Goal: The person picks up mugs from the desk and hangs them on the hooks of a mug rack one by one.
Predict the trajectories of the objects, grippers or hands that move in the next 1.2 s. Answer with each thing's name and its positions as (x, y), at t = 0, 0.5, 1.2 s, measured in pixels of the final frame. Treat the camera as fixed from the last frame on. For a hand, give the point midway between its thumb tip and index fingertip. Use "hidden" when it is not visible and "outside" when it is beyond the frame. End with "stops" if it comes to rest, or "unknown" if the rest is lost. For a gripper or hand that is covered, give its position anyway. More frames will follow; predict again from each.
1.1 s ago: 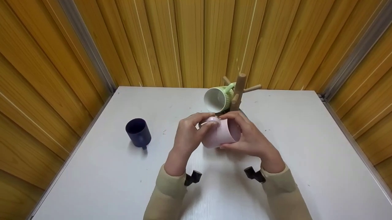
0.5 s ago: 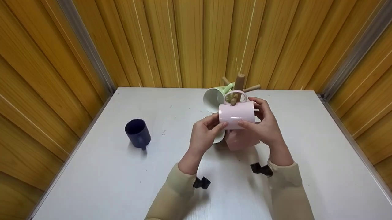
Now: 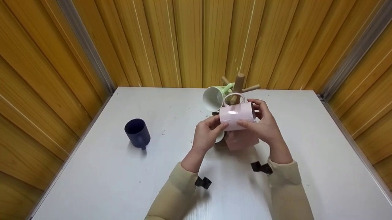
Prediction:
left hand: (230, 121) (228, 120) (239, 103)
right hand: (247, 112) (247, 113) (257, 87)

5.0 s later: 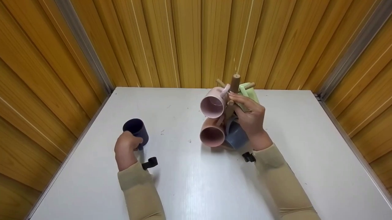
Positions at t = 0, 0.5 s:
left hand: (141, 144) (132, 131)

